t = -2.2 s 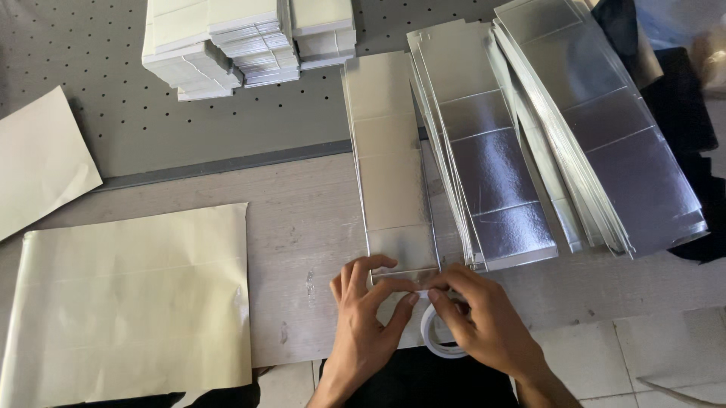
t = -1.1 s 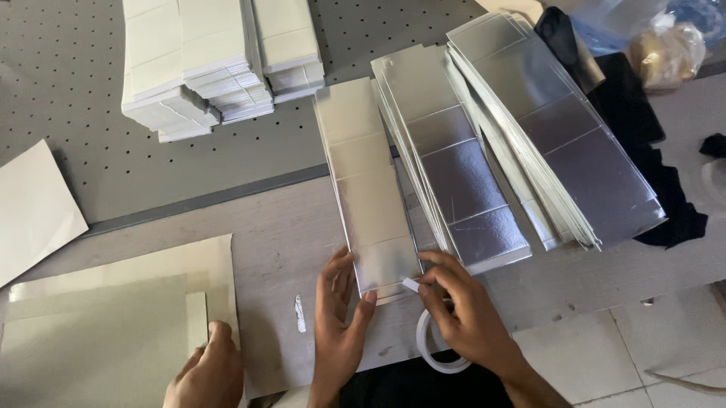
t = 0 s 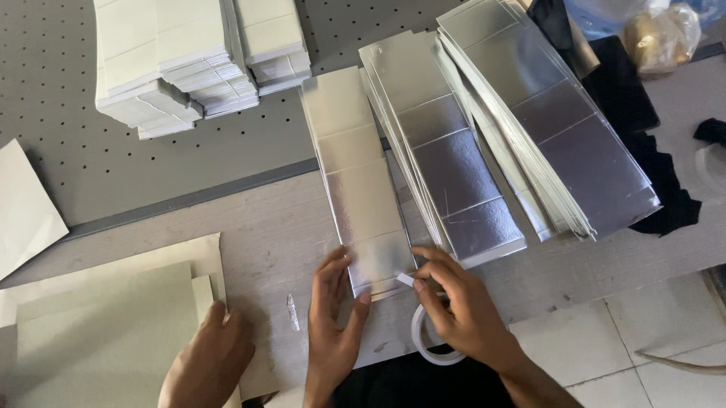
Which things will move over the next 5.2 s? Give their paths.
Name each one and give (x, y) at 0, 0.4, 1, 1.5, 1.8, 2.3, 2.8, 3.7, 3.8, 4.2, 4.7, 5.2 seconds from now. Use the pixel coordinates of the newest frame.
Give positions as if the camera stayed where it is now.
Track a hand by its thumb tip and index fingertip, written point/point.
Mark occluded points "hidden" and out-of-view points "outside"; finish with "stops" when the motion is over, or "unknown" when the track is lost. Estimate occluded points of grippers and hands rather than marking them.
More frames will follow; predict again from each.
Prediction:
white tape roll: (439, 333) hidden hidden hidden hidden (462, 312) (461, 311) (459, 309) (459, 309) (454, 309) (460, 318) (500, 307)
left hand: (365, 293)/(353, 263) (349, 289)/(361, 278) (337, 298)/(360, 274) (356, 289)/(361, 274) (357, 294)/(365, 275) (360, 292)/(366, 276) (358, 291)/(367, 276) (350, 302)/(370, 261) (368, 284)/(383, 245) (411, 271)/(399, 228) (415, 268)/(400, 229) (406, 290)/(406, 246)
right hand: (417, 284)/(417, 290) (387, 292)/(397, 298) (366, 285)/(376, 291) (363, 286)/(377, 290) (366, 282)/(393, 280) (414, 277)/(435, 272) (407, 279)/(435, 273) (421, 267)/(434, 272) (423, 267)/(430, 270) (426, 270)/(440, 276) (423, 282)/(437, 291) (500, 272)/(505, 290)

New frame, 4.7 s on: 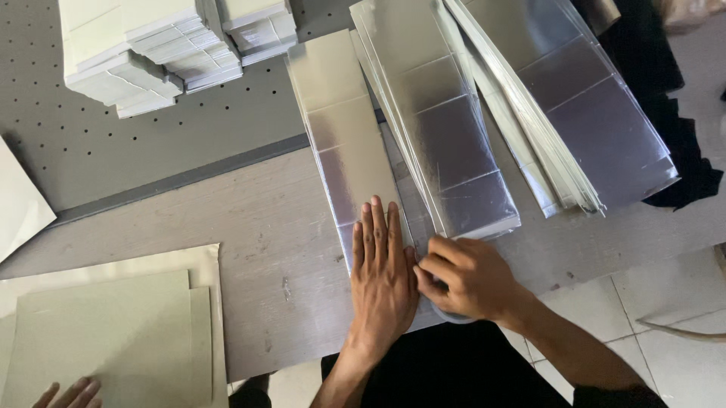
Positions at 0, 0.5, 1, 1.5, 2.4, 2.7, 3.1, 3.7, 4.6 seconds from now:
white tape roll: (456, 300) (498, 289) (520, 284) (512, 301) (481, 311) (431, 319) (409, 304) (406, 302) (412, 306)
creased silver card sheet: (351, 150) (351, 151) (365, 118) (428, 128) (440, 117) stops
left hand: (409, 250)/(393, 208) (401, 271)/(400, 226) (406, 252)/(414, 221) (436, 271)/(447, 225) (414, 274)/(394, 230) (362, 275)/(351, 247) (355, 273)/(355, 252) (348, 273)/(354, 250) (348, 275)/(365, 252)
right hand: (418, 264)/(433, 272) (499, 253)/(504, 272) (534, 239)/(525, 252) (518, 269)/(526, 286) (459, 287)/(468, 290) (408, 320)/(393, 249) (389, 272)/(394, 278) (378, 266)/(382, 269) (375, 264)/(384, 270)

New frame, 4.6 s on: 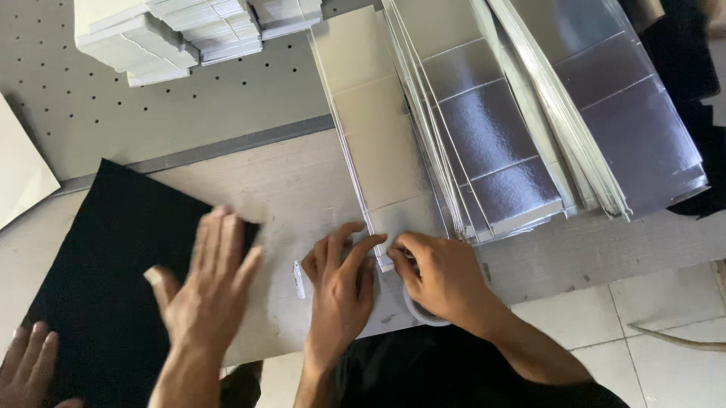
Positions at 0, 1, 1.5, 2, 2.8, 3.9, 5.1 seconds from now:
white tape roll: (429, 298) (430, 299) (457, 290) (483, 281) (480, 280) (448, 308) (507, 314)
creased silver card sheet: (377, 131) (377, 131) (377, 131) (377, 131) (377, 131) (363, 140) (358, 102)
left hand: (366, 264)/(385, 240) (378, 261)/(386, 241) (380, 262)/(391, 242) (381, 262)/(392, 241) (416, 241)/(390, 236) (411, 256)/(403, 212) (360, 234)/(369, 211)
right hand: (392, 254)/(401, 260) (396, 252)/(405, 258) (431, 257)/(437, 237) (442, 244)/(460, 236) (440, 242)/(459, 235) (428, 264)/(428, 264) (520, 294)/(506, 263)

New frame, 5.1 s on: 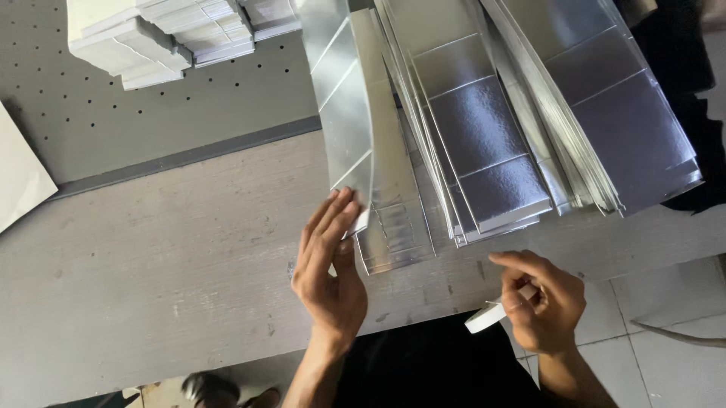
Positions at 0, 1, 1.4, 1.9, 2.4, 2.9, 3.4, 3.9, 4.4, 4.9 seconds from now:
white tape roll: (497, 312) (528, 280) (502, 289) (452, 324) (437, 322) (427, 322) (417, 314) (382, 327) (374, 313) (374, 308)
creased silver card sheet: (341, 102) (453, 129) (488, 117) stops
creased silver card sheet: (388, 147) (350, 147) (341, 150) (247, 164) (340, 154) (338, 151) stops
left hand: (348, 234)/(356, 211) (395, 269)/(387, 231) (390, 271)/(390, 242) (236, 298)/(197, 278) (335, 282)/(320, 239) (351, 287)/(339, 257) (351, 283)/(331, 253) (347, 319)/(339, 322) (329, 295)/(325, 292) (314, 286)/(325, 269)
right hand: (509, 292)/(496, 261) (493, 229)/(522, 235) (483, 254)/(500, 249) (419, 299)/(427, 241) (403, 294)/(400, 255) (385, 290)/(395, 237) (412, 288)/(418, 306) (356, 310)/(363, 313) (344, 289)/(355, 290) (339, 269)/(349, 275)

